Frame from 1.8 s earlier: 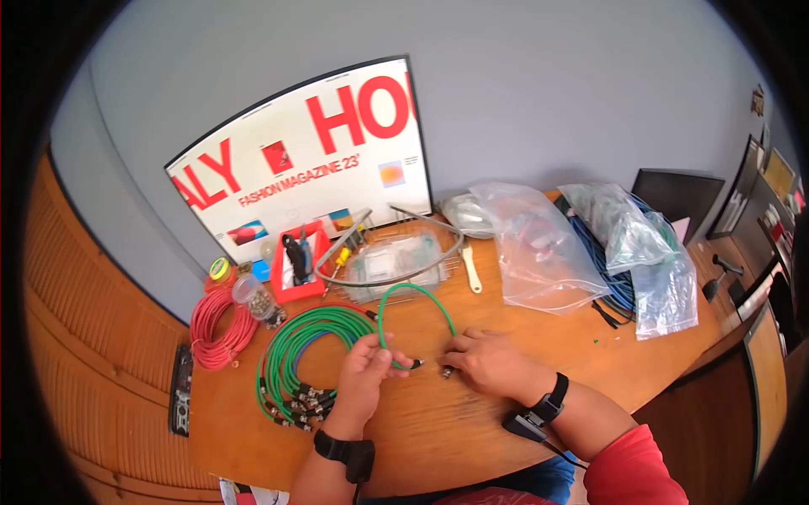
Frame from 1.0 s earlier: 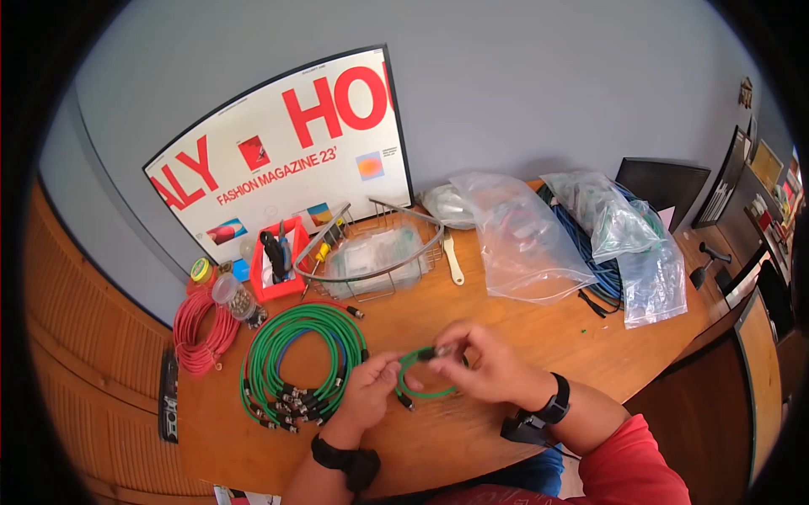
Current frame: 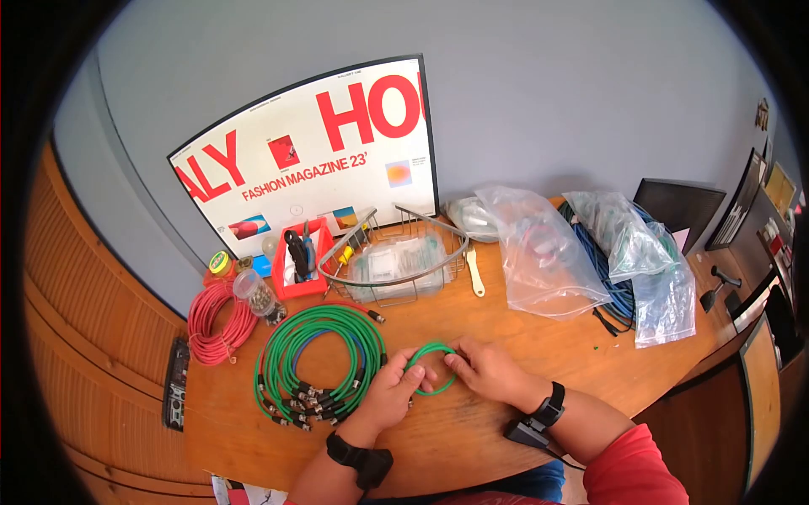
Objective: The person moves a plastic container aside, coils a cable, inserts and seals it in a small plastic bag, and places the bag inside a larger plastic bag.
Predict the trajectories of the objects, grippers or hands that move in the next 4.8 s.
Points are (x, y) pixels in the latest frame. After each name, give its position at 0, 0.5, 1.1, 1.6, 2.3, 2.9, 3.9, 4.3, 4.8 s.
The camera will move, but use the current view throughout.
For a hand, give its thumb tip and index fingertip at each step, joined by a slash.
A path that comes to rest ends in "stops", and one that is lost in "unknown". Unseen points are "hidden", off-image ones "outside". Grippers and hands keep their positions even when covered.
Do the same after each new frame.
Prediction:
short green cable with metal connectors: (431, 369) (433, 384) (432, 385) (432, 386) (437, 348) (434, 351) (422, 353) (440, 345) (431, 360)
left hand: (419, 363)/(426, 351) (371, 370)/(324, 280) unknown
right hand: (448, 360)/(453, 352) (444, 365)/(443, 366) (443, 365)/(444, 364) (443, 367)/(441, 363) (456, 336)/(452, 337) (463, 346)/(450, 351) (443, 362)/(438, 354) (456, 342)/(453, 338) (451, 356)/(456, 352)

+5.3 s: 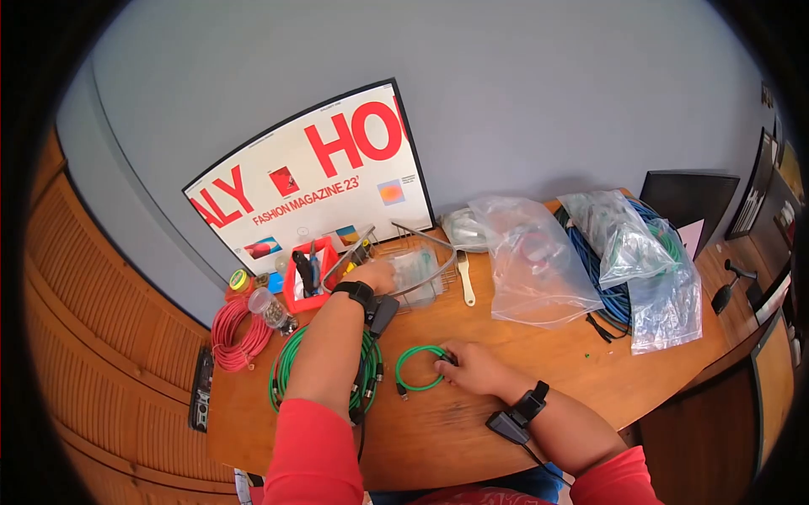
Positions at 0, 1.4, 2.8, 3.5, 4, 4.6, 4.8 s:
short green cable with metal connectors: (421, 369) (446, 353) (450, 376) (438, 366) (433, 375) (437, 352) (436, 349)
small clear plastic bag with label: hidden (396, 366) (409, 371) (406, 369) (412, 353) (418, 339) (420, 337)
left hand: (391, 298)/(392, 274) (386, 360)/(397, 352) (416, 388)/(409, 385) (415, 374)/(412, 370) (418, 378)/(415, 371) (402, 363)/(408, 355) (413, 369)/(419, 357)
right hand: (437, 365)/(440, 361) (455, 337)/(462, 327) (454, 357)/(457, 353) (446, 349)/(452, 346) (439, 359)/(438, 352) (453, 334)/(458, 323) (457, 331)/(461, 322)

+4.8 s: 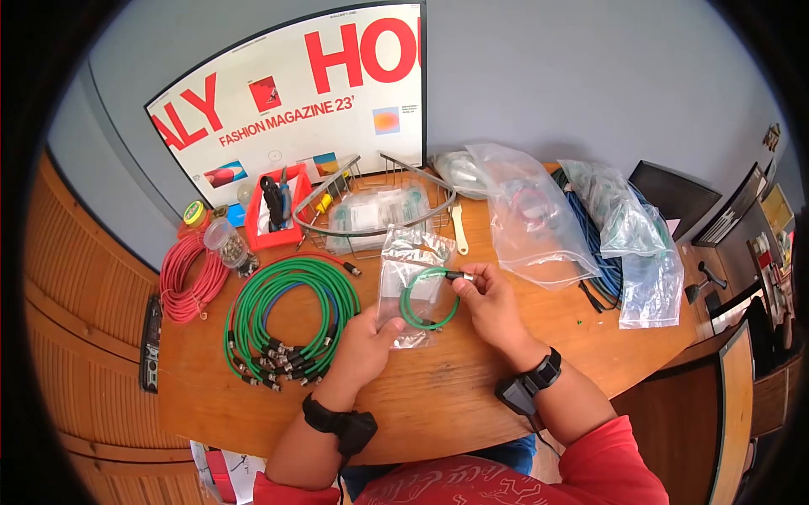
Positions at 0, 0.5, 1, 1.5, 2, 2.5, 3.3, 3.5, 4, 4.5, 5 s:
short green cable with metal connectors: (430, 299) (412, 289) (415, 288) (394, 297) (414, 300) (411, 288) (415, 292) (422, 299) (434, 357) (434, 350) (433, 370)
small clear plastic bag with label: (413, 284) (412, 284) (412, 278) (401, 287) (415, 288) (415, 279) (414, 287) (415, 293) (423, 355) (424, 355) (431, 369)
left hand: (403, 321)/(409, 308) (410, 316)/(411, 301) (414, 317)/(416, 298) (395, 306)/(404, 295) (418, 322)/(424, 306) (417, 319)/(415, 300) (425, 330)/(431, 317) (410, 394)/(421, 383) (405, 330)/(401, 312) (403, 324)/(403, 326) (412, 328)/(410, 332)
right hand: (456, 281)/(459, 271) (451, 285)/(451, 283) (457, 282)/(452, 281) (432, 302)/(429, 298) (434, 299)/(425, 294) (433, 304)/(426, 293) (441, 294)/(435, 287) (451, 284)/(439, 284) (435, 325)/(426, 333) (427, 325)/(433, 313) (432, 344)/(426, 337)

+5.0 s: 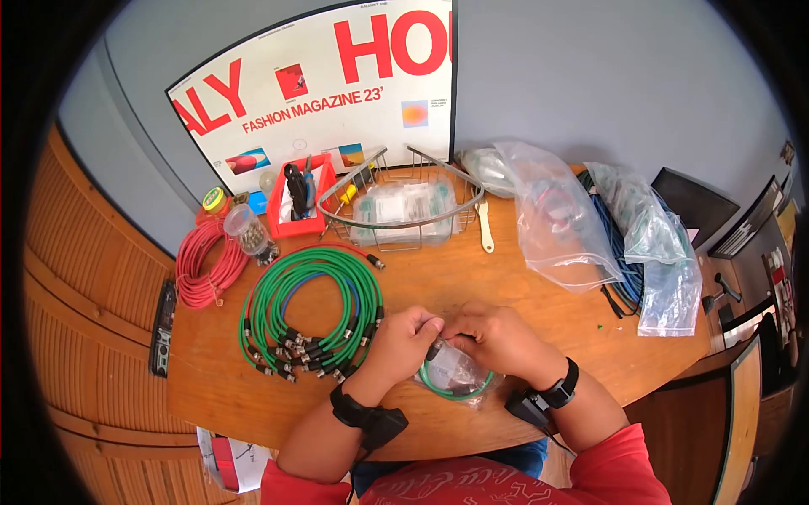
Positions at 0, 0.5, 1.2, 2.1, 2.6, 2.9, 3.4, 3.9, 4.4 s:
short green cable with metal connectors: (455, 367) (438, 332) (447, 333) (447, 334) (451, 331) (434, 307) (456, 317) (594, 313) (560, 219)
small clear plastic bag with label: (453, 366) (437, 332) (447, 333) (444, 336) (444, 333) (436, 307) (451, 323) (587, 308) (560, 219)
left hand: (435, 324)/(433, 328) (400, 293)/(406, 297) (432, 311)/(431, 307) (421, 302)/(427, 310) (433, 324)/(427, 309) (427, 311)/(417, 295) (433, 314)/(421, 295) (434, 321)/(426, 304) (434, 324)/(428, 307)
right hand: (455, 342)/(450, 334) (463, 303)/(456, 315) (466, 299)/(469, 303) (464, 299)/(465, 308) (466, 296)/(465, 294) (460, 303)/(458, 293) (484, 312)/(488, 307) (613, 316)/(604, 325) (574, 235)/(569, 228)

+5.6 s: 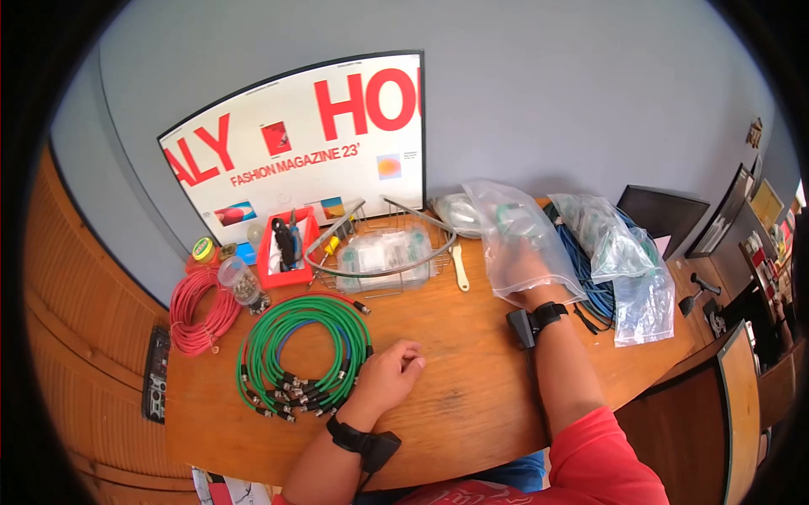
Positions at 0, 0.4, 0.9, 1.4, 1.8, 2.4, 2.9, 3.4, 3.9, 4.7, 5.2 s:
short green cable with metal connectors: hidden hidden hidden hidden hidden (290, 329) (370, 308) (411, 319) (426, 309) (385, 309) (404, 324)
left hand: (422, 360)/(417, 347) (401, 345)/(396, 333) (360, 335)/(349, 324) (282, 343)/(269, 335) (277, 339)/(266, 334) (260, 316)/(260, 312) (332, 306)/(327, 302) (378, 331)/(375, 327) (412, 346)/(408, 320) (354, 324)/(358, 305) (365, 321)/(375, 320)
right hand: (508, 254)/(524, 247) (502, 277)/(497, 258) (450, 386)/(454, 380) (428, 372)/(431, 376) (429, 373)/(433, 375) (429, 372)/(431, 373) (423, 360)/(426, 340) (435, 321)/(429, 325) (435, 321)/(427, 315) (422, 362)/(431, 352) (447, 313)/(447, 313)

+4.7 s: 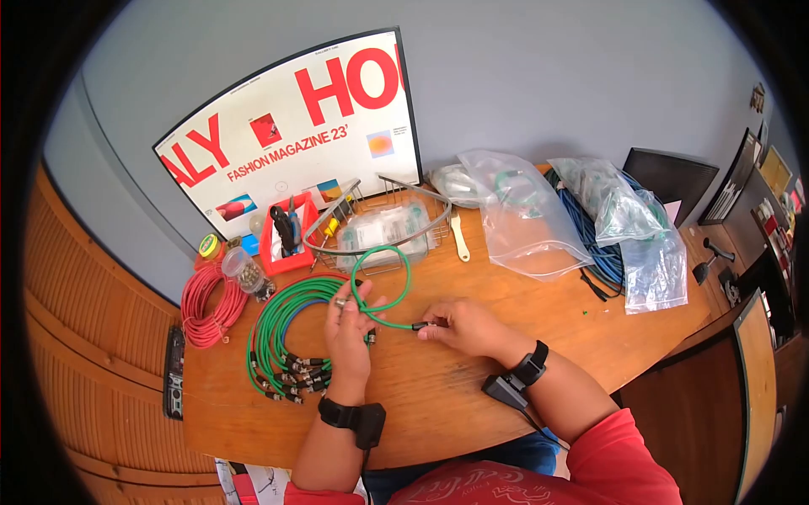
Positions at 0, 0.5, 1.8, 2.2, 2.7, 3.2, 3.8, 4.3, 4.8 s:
short green cable with metal connectors: (380, 284) (400, 298) (416, 305) (422, 308) (408, 312) (413, 311) (419, 315) stops
left hand: (349, 300)/(354, 282) (361, 297)/(373, 295) (400, 311)/(395, 307) (403, 314)/(398, 307) (369, 300)/(375, 302) (398, 312)/(400, 304) (400, 319)/(388, 297) (397, 267)/(398, 259) (414, 245)/(409, 216)
right hand: (422, 335)/(431, 325) (443, 284)/(445, 284) (431, 303)/(426, 285) (436, 294)/(436, 274) (438, 293)/(428, 280) (433, 289)/(435, 277) (430, 305)/(434, 288) stops

